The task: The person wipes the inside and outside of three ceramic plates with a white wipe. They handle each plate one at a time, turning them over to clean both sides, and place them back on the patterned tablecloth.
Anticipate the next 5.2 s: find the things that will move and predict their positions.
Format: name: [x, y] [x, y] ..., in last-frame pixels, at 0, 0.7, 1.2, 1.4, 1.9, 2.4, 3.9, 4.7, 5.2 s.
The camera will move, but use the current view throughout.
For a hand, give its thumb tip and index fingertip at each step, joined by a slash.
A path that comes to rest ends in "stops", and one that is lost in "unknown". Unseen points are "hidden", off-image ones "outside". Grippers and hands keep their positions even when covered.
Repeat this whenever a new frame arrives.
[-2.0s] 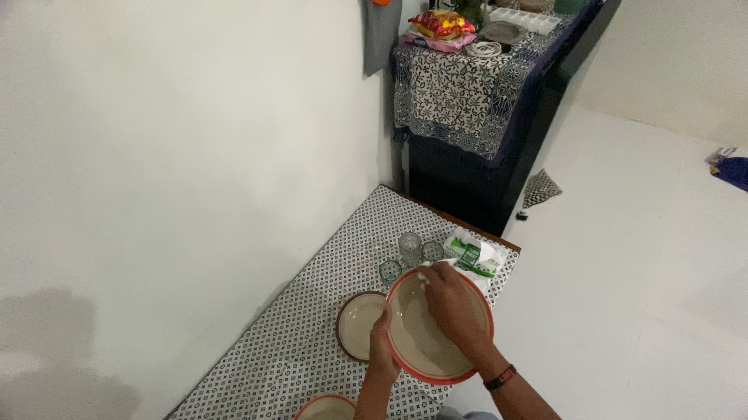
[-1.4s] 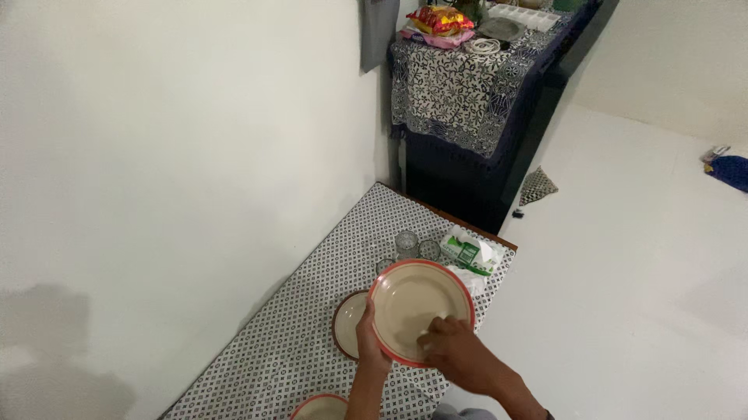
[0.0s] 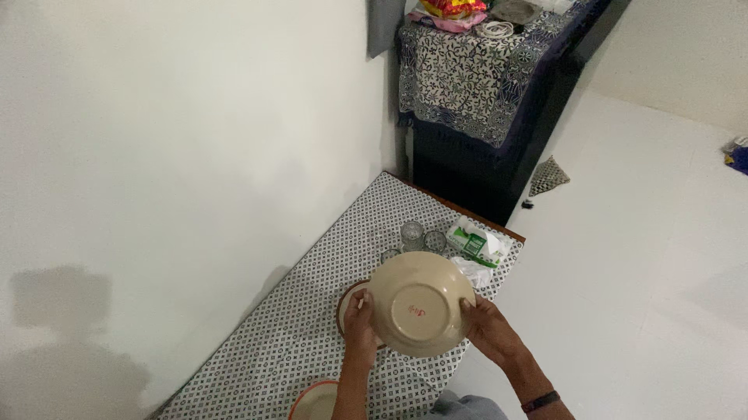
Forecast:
white wipe: hidden [468, 299] [421, 271] [414, 252] [433, 260] [443, 261] [416, 263] [420, 267] [387, 283]
left hand: [366, 296]/[374, 293] [369, 300]/[367, 284] [389, 298]/[386, 280] [386, 298]/[385, 280] [379, 294]/[376, 278] [385, 301]/[365, 270] [376, 295]/[358, 265] [377, 294]/[357, 263] [380, 286]/[361, 257]
right hand: [466, 300]/[449, 294] [462, 308]/[459, 291] [431, 283]/[421, 273] [430, 284]/[414, 271] [442, 273]/[438, 255] [450, 270]/[448, 255] [432, 274]/[430, 275] [446, 287]/[434, 251] [408, 320]/[390, 291]

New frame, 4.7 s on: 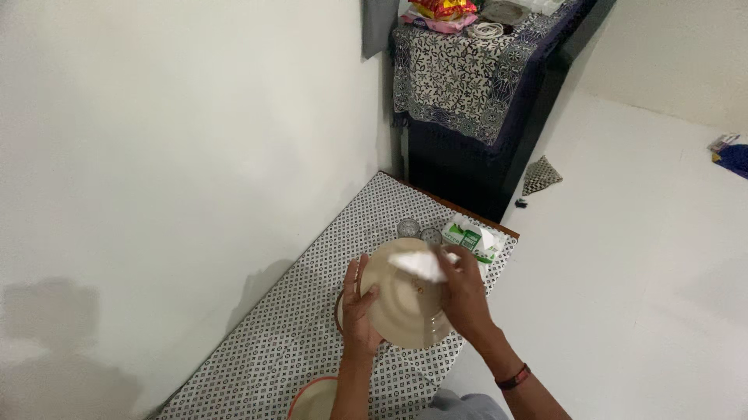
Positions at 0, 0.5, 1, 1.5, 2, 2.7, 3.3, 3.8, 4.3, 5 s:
white wipe: [420, 265] [387, 280] [390, 279] [414, 253] [388, 260] [385, 252] [371, 243] [424, 224] [414, 223] [416, 255]
left hand: [376, 292]/[356, 261] [379, 284]/[360, 255] [376, 285]/[359, 256] [375, 285]/[359, 257] [381, 288]/[364, 259] [385, 286]/[362, 251] [391, 286]/[360, 249] [372, 279]/[346, 247] [374, 285]/[348, 251] [378, 287]/[354, 251]
right hand: [446, 285]/[433, 249] [407, 318]/[390, 289] [406, 330]/[401, 295] [427, 295]/[421, 266] [416, 300]/[402, 267] [402, 299]/[392, 269] [388, 292]/[380, 261] [436, 250]/[428, 233] [428, 258]/[417, 234] [427, 261]/[418, 239]

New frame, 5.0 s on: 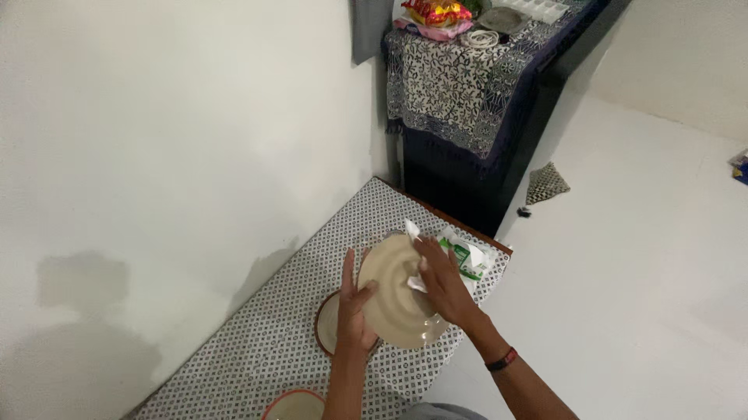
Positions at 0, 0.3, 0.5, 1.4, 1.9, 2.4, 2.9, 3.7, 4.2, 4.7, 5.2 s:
beige plate with orange rim: [404, 291] [410, 292] [410, 293] [407, 291] [405, 282] [410, 284] [409, 287] [397, 275] [398, 283] [421, 294] [403, 285]
white wipe: [414, 257] [383, 240] [409, 255] [418, 247] [369, 255] [403, 274] [419, 277] [388, 294] [429, 270] [372, 254] [430, 272]
left hand: [375, 288]/[353, 253] [385, 288]/[360, 250] [382, 290]/[359, 253] [380, 290]/[354, 253] [372, 285]/[350, 251] [375, 281]/[354, 252] [377, 282]/[356, 251] [351, 275]/[338, 256] [359, 284]/[341, 259] [381, 286]/[365, 257] [361, 282]/[344, 255]
right hand: [424, 263]/[416, 241] [396, 290]/[391, 256] [414, 269]/[410, 240] [420, 258]/[419, 233] [382, 315]/[380, 272] [403, 291]/[402, 254] [419, 280]/[421, 246] [391, 335]/[384, 302] [432, 262]/[428, 238] [375, 301]/[376, 267] [430, 257]/[427, 237]

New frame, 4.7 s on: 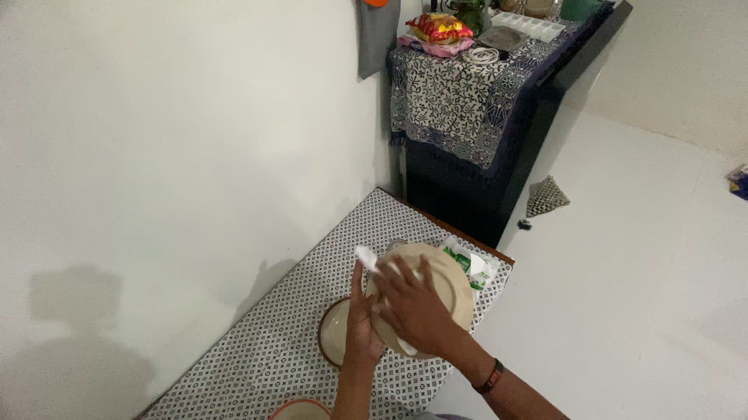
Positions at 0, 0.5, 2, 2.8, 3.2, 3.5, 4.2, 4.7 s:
beige plate with orange rim: [420, 300] [402, 291] [399, 298] [399, 300] [406, 301] [418, 310] [417, 316] [387, 297]
white wipe: [370, 260] [429, 278] [400, 316] [404, 284] [385, 282] [398, 323] [405, 321] [424, 312]
left hand: [380, 292]/[364, 263] [359, 288]/[342, 261] [360, 296]/[342, 274] [359, 297]/[341, 276] [368, 298]/[352, 274] [391, 312]/[371, 268] [392, 310]/[371, 273] [350, 298]/[331, 271]
right hand: [374, 307]/[375, 273] [429, 263]/[425, 243] [401, 333]/[393, 298] [414, 322]/[405, 294] [395, 334]/[388, 296] [391, 309]/[385, 275] [399, 303]/[392, 269] [425, 297]/[426, 266]

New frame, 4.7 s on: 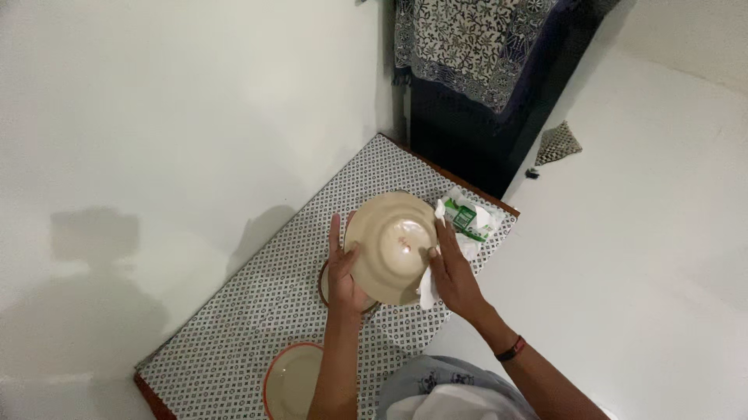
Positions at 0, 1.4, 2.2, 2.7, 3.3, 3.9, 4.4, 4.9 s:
beige plate with orange rim: [394, 249] [419, 280] [423, 281] [426, 285] [412, 263] [406, 262] [408, 261] [429, 269]
white wipe: [431, 266] [421, 302] [426, 248] [422, 256] [420, 278] [428, 287] [416, 288] [410, 279]
left hand: [356, 246]/[337, 217] [389, 273]/[374, 250] [395, 273]/[378, 241] [403, 282]/[381, 239] [372, 262]/[354, 232] [365, 258]/[349, 230] [366, 257]/[351, 229] [389, 261]/[375, 229]
right hand: [435, 252]/[438, 219] [412, 304]/[420, 263] [430, 229]/[425, 221] [417, 234]/[414, 212] [419, 298]/[412, 260] [421, 302]/[415, 262] [420, 306]/[402, 270] [403, 286]/[394, 246]

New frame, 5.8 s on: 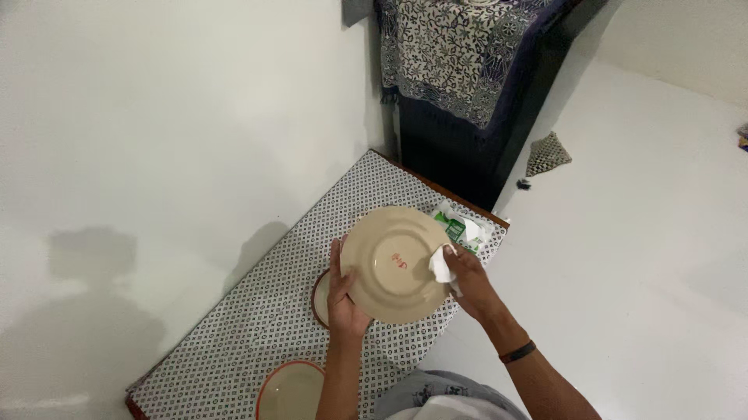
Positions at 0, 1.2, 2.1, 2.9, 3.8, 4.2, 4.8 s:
beige plate with orange rim: [396, 264] [358, 293] [353, 304] [347, 298] [346, 296] [346, 292] [342, 286]
white wipe: [443, 265] [425, 278] [384, 306] [374, 307] [370, 304] [376, 300] [370, 294]
left hand: [351, 273]/[337, 240] [326, 315]/[330, 290] [328, 318]/[321, 308] [326, 319]/[316, 305] [326, 321]/[318, 305] [329, 307]/[313, 294] [366, 300]/[362, 289]
right hand: [443, 244]/[426, 241] [430, 279]/[416, 270] [385, 298]/[387, 287] [376, 297]/[379, 283] [372, 293]/[376, 278] [382, 289]/[390, 275] [374, 290]/[375, 282]

